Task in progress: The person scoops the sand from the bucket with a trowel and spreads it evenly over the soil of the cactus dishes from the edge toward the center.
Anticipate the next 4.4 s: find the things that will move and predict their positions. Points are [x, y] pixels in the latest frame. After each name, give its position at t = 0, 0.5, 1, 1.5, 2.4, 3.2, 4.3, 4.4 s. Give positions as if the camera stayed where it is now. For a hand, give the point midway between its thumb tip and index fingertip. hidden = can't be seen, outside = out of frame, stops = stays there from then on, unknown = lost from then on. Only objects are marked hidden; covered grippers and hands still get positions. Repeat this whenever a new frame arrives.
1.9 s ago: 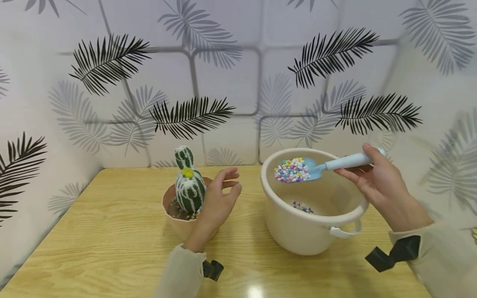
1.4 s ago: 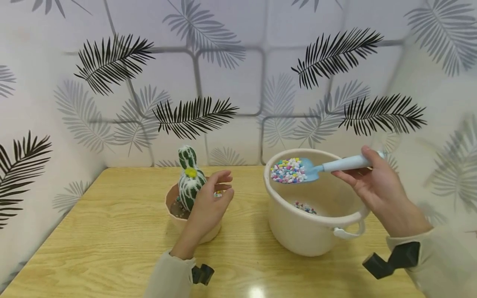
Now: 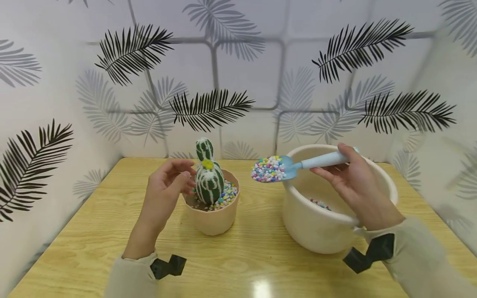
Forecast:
light blue trowel: [300, 166] [294, 166] [290, 166] [280, 173] [271, 172] [265, 170] [260, 179] [260, 180]
left hand: [197, 168] [186, 171] [189, 177] [193, 179] [196, 177] [194, 180] stops
right hand: [331, 146] [326, 144] [323, 146] [312, 150] [302, 150] [296, 148] [283, 155] [283, 155]

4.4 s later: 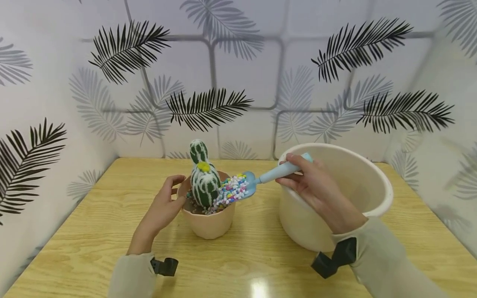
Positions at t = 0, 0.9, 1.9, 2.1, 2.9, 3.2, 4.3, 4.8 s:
light blue trowel: [259, 180] [257, 180] [250, 181] [250, 179] [251, 185] [251, 187] stops
right hand: [283, 155] [280, 157] [274, 159] [274, 158] [270, 163] [269, 171] [273, 171] [274, 171]

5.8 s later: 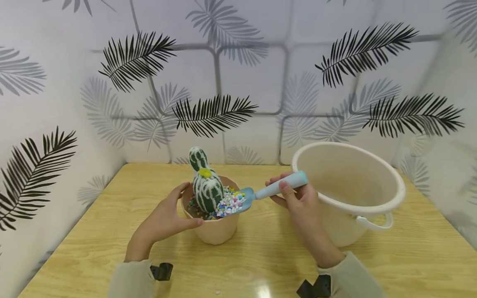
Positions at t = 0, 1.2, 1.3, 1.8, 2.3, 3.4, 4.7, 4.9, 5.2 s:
light blue trowel: [257, 195] [249, 192] [248, 192] [249, 192] [247, 192] [251, 185] stops
cactus in a peach pot: [211, 208] [203, 206] stops
right hand: [277, 178] [269, 175] [270, 175] [270, 175] [267, 175] [271, 170] stops

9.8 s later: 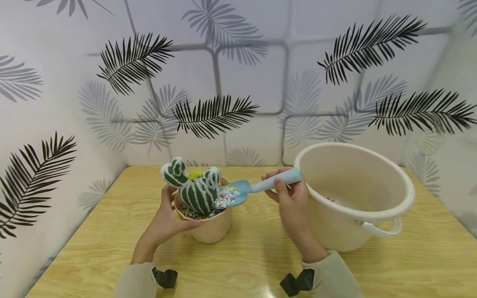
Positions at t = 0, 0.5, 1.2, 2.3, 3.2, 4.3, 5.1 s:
light blue trowel: [253, 188] [256, 187] [257, 186] [260, 186] [255, 185] [267, 178] [329, 166]
left hand: [194, 197] [197, 198] [196, 196] [198, 195] [197, 194] [180, 183] [193, 156]
right hand: [274, 173] [277, 171] [276, 171] [279, 171] [272, 174] [289, 163] [360, 147]

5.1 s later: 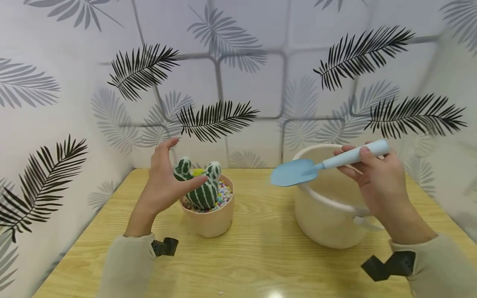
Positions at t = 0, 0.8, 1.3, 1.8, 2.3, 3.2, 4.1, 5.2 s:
light blue trowel: [324, 165] [364, 158] [362, 164] [358, 171] [359, 173] [352, 179] [365, 184] [355, 183]
white plastic bucket: [343, 197] [343, 197] [343, 197] [343, 197] [343, 195] [343, 195] [359, 199] [360, 199]
left hand: [197, 157] [248, 154] [275, 162] [294, 167] [295, 166] [298, 167] [312, 171] [312, 171]
right hand: [352, 147] [389, 136] [374, 140] [364, 146] [349, 149] [343, 161] [357, 160] [355, 160]

